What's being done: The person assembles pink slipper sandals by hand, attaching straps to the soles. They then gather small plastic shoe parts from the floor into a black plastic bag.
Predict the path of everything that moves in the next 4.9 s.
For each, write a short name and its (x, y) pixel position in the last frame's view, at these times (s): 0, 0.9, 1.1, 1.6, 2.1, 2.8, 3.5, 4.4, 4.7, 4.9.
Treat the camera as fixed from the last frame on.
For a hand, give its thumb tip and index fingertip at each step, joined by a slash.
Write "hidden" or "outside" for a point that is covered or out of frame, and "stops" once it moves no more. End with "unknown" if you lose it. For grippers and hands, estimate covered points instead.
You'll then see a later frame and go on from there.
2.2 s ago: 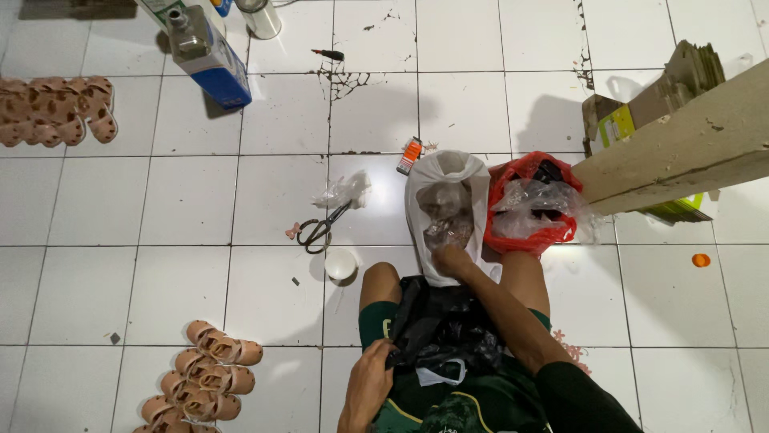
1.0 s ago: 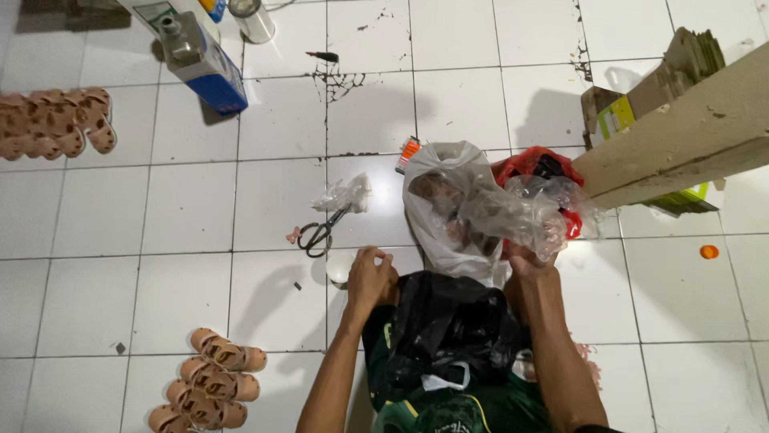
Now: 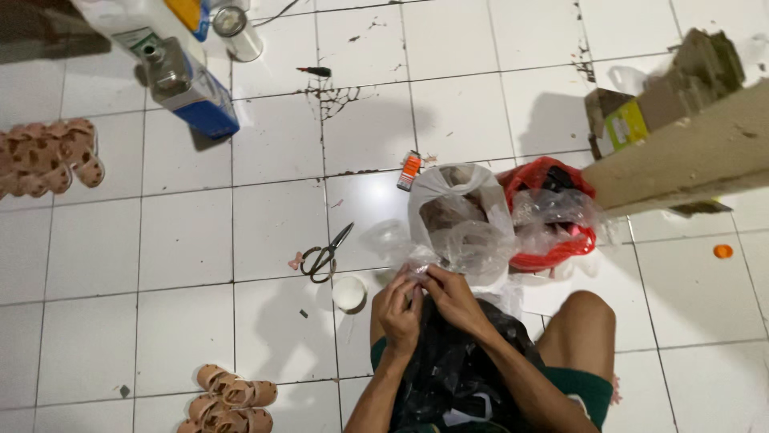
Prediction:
small black plastic bag: (558, 180) (558, 180) (558, 180) (558, 180) (558, 180) (545, 220) (543, 232) (548, 258) (543, 273) (554, 285)
small clear plastic bag: (408, 256) (450, 287) (456, 251) (453, 253) hidden hidden hidden (387, 262) stops
crinkled clear plastic bag: (553, 219) (553, 219) (553, 219) (551, 226) (527, 254) (506, 296) stops
left hand: (416, 282)/(411, 278) (461, 321)/(461, 311) (454, 250)/(450, 240) (461, 272)/(453, 267) (559, 227)/(552, 215) (545, 230)/(552, 211) (530, 230)/(525, 219) (489, 240)/(483, 225) (524, 271)/(494, 249) (519, 283)/(518, 269)
right hand: (423, 277)/(420, 267) (473, 329)/(468, 312) (511, 309)/(506, 300) (577, 240)/(606, 218) (532, 267)/(536, 267) (556, 234)/(570, 204) (589, 233)/(592, 231) (619, 262)/(614, 256) (612, 290)/(599, 283) (635, 310)/(631, 299)

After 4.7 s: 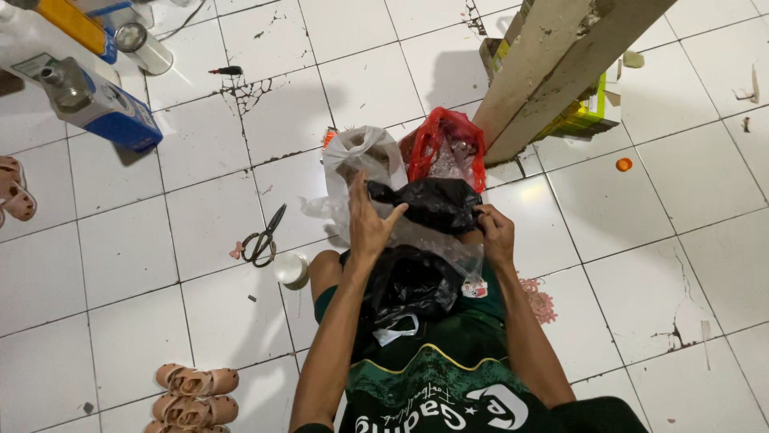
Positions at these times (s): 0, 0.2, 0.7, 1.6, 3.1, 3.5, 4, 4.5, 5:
small black plastic bag: (435, 203) (447, 214) (444, 223) (253, 283) (483, 224) (462, 281) (390, 288) (370, 278) (355, 280)
large black plastic bag: (411, 286) (411, 286) (411, 286) (383, 263) (387, 278) (387, 272) (347, 274) (348, 267) (333, 271)
left hand: (400, 198)/(370, 183) (406, 213)/(403, 200) (416, 217)/(411, 194) (226, 304)/(194, 286) (390, 321)/(336, 289) (363, 292)/(351, 286) (390, 311)/(373, 302) (360, 285)/(356, 281) (337, 280)/(319, 261)
right hand: (474, 196)/(464, 194) (491, 208)/(488, 200) (452, 236)/(462, 201) (383, 251)/(372, 200) (502, 194)/(494, 179) (457, 246)/(454, 234) (382, 251)/(370, 263) (389, 269)/(388, 245) (373, 263)/(376, 255)

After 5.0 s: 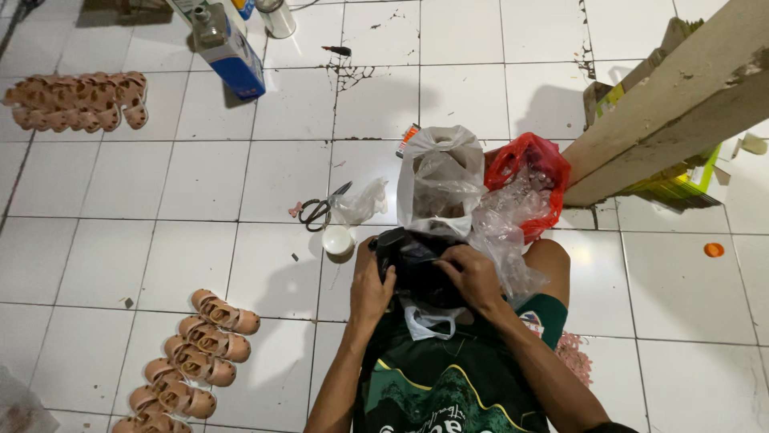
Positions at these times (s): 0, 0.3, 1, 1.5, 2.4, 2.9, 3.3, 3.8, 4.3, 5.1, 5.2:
small black plastic bag: (421, 265) (422, 258) (429, 247) (484, 224) (608, 263) stops
large black plastic bag: (392, 255) (386, 248) (392, 247) (412, 259) (436, 269) (428, 261) (485, 281) (551, 149) (556, 143) stops
crumpled white plastic bag: (433, 322) (433, 322) (433, 322) (433, 322) (433, 322) (433, 322) (433, 322) (449, 278) (431, 290) (513, 224) (518, 214)
left hand: (393, 264)/(381, 241) (393, 258)/(378, 233) (389, 251)/(365, 226) (376, 250)/(360, 221) (405, 271)/(383, 240) (444, 302)/(448, 265) (475, 273)/(484, 244) (444, 314)/(437, 304) (430, 295)/(430, 260) (385, 209)/(375, 200) (376, 207)/(370, 197)
right hand: (435, 258)/(441, 252) (441, 245)/(448, 238) (463, 224)/(466, 223) (539, 205)/(534, 210) (639, 286)/(593, 277) (439, 283)/(456, 278) (496, 246)/(492, 225) (522, 193)/(548, 175) (437, 269)/(439, 251) (511, 227)/(514, 211) (518, 214)/(524, 200)

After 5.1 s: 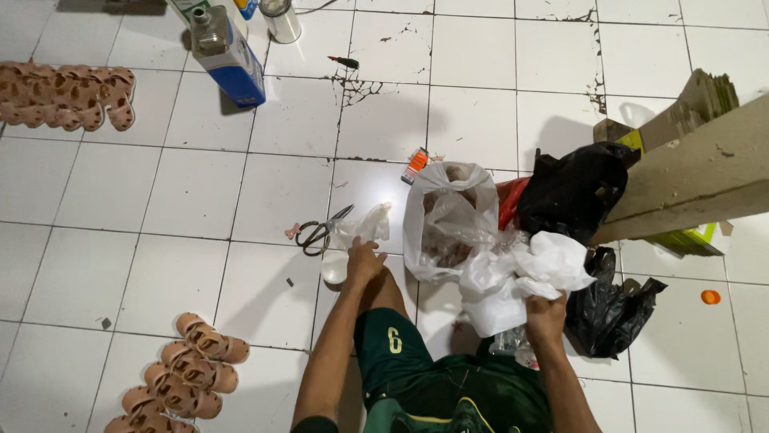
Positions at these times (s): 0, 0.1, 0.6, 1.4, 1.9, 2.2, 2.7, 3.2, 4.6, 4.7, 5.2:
small black plastic bag: (607, 310) (607, 310) (607, 310) (607, 310) (607, 310) (607, 310) (607, 310) (611, 296) outside outside hidden
small clear plastic bag: (364, 226) (366, 222) (433, 224) hidden hidden hidden hidden hidden hidden hidden hidden
crumpled white plastic bag: (529, 277) (534, 267) (500, 244) (441, 210) (450, 216) (450, 216) (450, 216) (450, 216) hidden hidden hidden
large white plastic bag with contents: (449, 220) (449, 220) (449, 220) (450, 216) (453, 225) (453, 225) (491, 241) (747, 294) stops
crinkled clear plastic bag: (511, 343) (511, 343) (511, 343) (511, 343) (506, 282) (508, 264) (452, 233) hidden hidden hidden hidden
left hand: (394, 249)/(383, 236) (383, 243)/(377, 231) (423, 240)/(421, 231) (437, 261)/(438, 241) (498, 322)/(491, 293) (495, 294)/(496, 282) (468, 254)/(462, 232) (489, 252)/(489, 234) unknown
right hand: (528, 284)/(532, 267) (537, 271)/(543, 256) (475, 267)/(482, 248) (432, 221)/(442, 189) (521, 312)/(530, 297) (515, 302)/(514, 287) (605, 328)/(605, 324) (612, 310)/(622, 307) unknown

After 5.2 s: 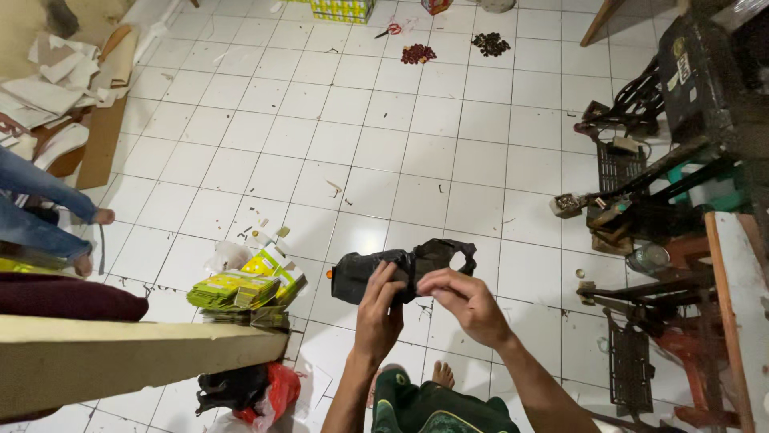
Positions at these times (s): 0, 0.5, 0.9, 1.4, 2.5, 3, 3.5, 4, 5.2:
small black plastic bag: (390, 274) (430, 170) (463, 151) (508, 95) outside outside outside outside outside
left hand: (394, 298)/(399, 288) (415, 177)/(411, 162) (439, 135)/(451, 109) (494, 53)/(485, 31) outside outside outside outside outside
right hand: (438, 291)/(428, 287) (441, 166)/(443, 167) (445, 127)/(445, 137) (502, 49)/(500, 67) outside outside outside outside outside

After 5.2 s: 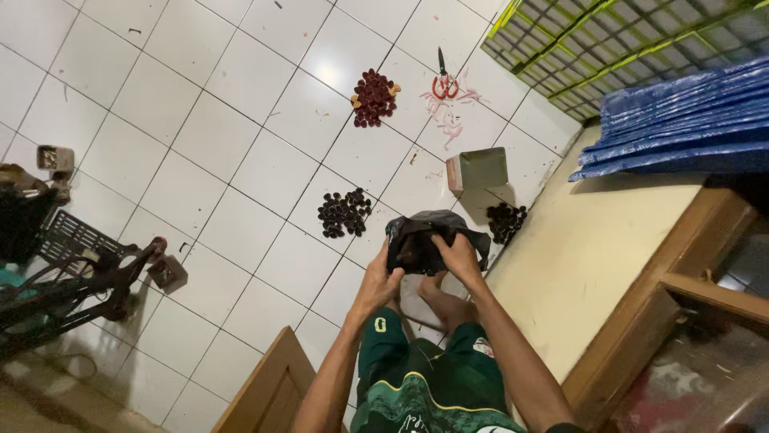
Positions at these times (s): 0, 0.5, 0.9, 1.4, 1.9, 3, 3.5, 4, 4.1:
small black plastic bag: (433, 243) (427, 238) (426, 211) (404, 187) (350, 164) (318, 125) (338, 132) (348, 129) (347, 127)
bunch of maroon and tan plastic bows: (375, 97) (375, 97) (375, 97) (375, 97) (375, 97) (368, 97) (382, 116) (392, 106) (377, 123)
left hand: (399, 268)/(393, 230) (408, 255)/(392, 225) (415, 225)/(395, 199) (392, 196)/(385, 171) (350, 190)/(335, 169) (320, 154)/(307, 138) (335, 157)/(322, 142) (346, 148)/(341, 139) (351, 144)/(346, 136)
right hand: (429, 233)/(441, 240) (422, 238)/(442, 230) (424, 210)/(437, 198) (407, 199)/(404, 179) (398, 181)/(399, 168) (341, 107)/(352, 72) (361, 113)/(358, 100) (385, 94)/(383, 95) (367, 107)/(363, 112)

